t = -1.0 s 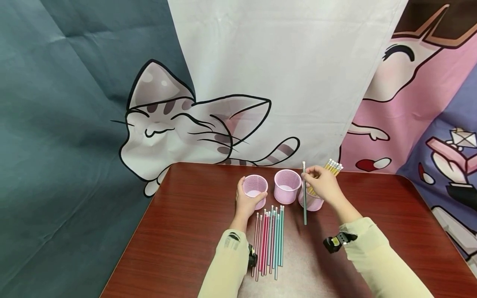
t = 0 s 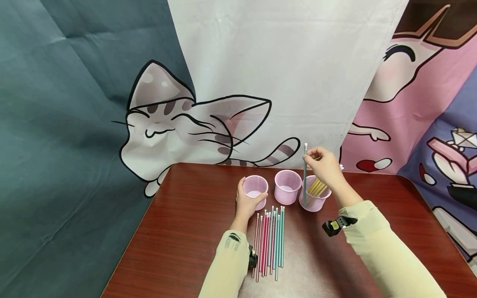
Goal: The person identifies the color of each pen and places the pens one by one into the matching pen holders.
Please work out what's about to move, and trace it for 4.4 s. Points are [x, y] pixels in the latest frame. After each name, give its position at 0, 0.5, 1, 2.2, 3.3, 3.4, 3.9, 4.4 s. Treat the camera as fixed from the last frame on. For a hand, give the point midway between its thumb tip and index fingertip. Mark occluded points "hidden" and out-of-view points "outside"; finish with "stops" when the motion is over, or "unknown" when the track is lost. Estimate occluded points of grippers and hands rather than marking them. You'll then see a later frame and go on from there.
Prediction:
teal pencil: [305, 175] [303, 166] [301, 160] [293, 177] stops
right hand: [306, 156] [305, 150] [306, 146] [299, 167] [307, 168] [307, 169] [310, 169] [302, 173]

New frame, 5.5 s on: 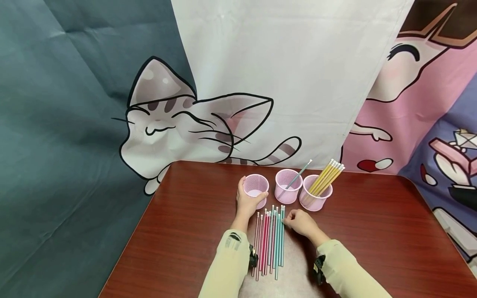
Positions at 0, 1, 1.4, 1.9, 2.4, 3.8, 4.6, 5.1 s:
teal pencil: [283, 236] [286, 236] [287, 237] [291, 236] [294, 229] [299, 191] [306, 165] [306, 168]
right hand: [287, 223] [289, 224] [289, 223] [289, 224] [291, 216] [301, 176] [314, 153] [314, 161]

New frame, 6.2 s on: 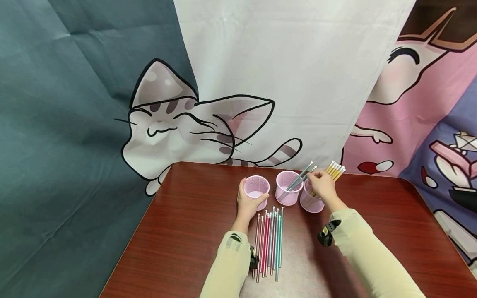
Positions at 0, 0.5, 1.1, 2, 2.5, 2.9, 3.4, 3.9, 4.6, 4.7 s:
teal pencil: [282, 238] [282, 238] [282, 238] [283, 237] [286, 239] [290, 238] [290, 232] [291, 223] [297, 200] [299, 194]
right hand: [311, 176] [305, 177] [286, 222] [285, 227] [286, 229] [286, 228] [288, 223] [290, 211] [300, 181] [302, 176]

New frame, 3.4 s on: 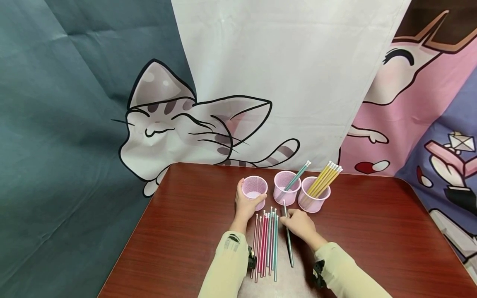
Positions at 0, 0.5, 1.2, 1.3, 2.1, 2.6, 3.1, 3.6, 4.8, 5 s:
teal pencil: [288, 232] [289, 223] [295, 200] [296, 194] [309, 163] [302, 176] [298, 182] stops
right hand: [286, 222] [288, 211] [298, 181] [300, 176] [316, 152] [312, 168] [310, 173] [311, 173] [282, 227] [280, 232]

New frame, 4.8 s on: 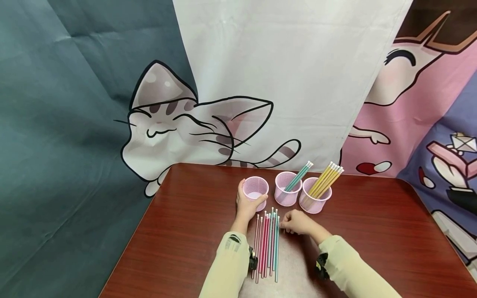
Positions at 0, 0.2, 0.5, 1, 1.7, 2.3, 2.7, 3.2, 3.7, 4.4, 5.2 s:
teal pencil: [277, 249] [277, 249] [277, 249] [278, 249] [282, 249] [286, 249] [285, 245] [286, 236] [289, 230] [292, 210] [295, 189]
right hand: [283, 228] [281, 232] [280, 232] [282, 233] [285, 235] [286, 236] [283, 229] [285, 221] [287, 214] [293, 195] [298, 175]

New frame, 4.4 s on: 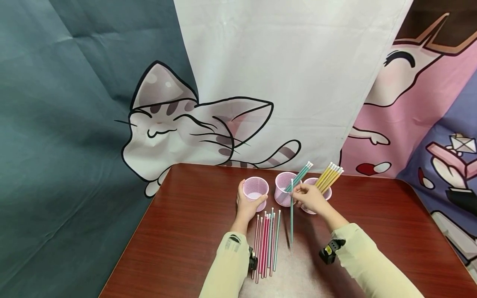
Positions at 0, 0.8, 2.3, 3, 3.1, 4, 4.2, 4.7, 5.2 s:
teal pencil: [292, 210] [295, 189] [303, 178] [299, 183] stops
right hand: [293, 196] [298, 175] [310, 173] [307, 178] [307, 178] [306, 178] [306, 177] [301, 182] [282, 217]

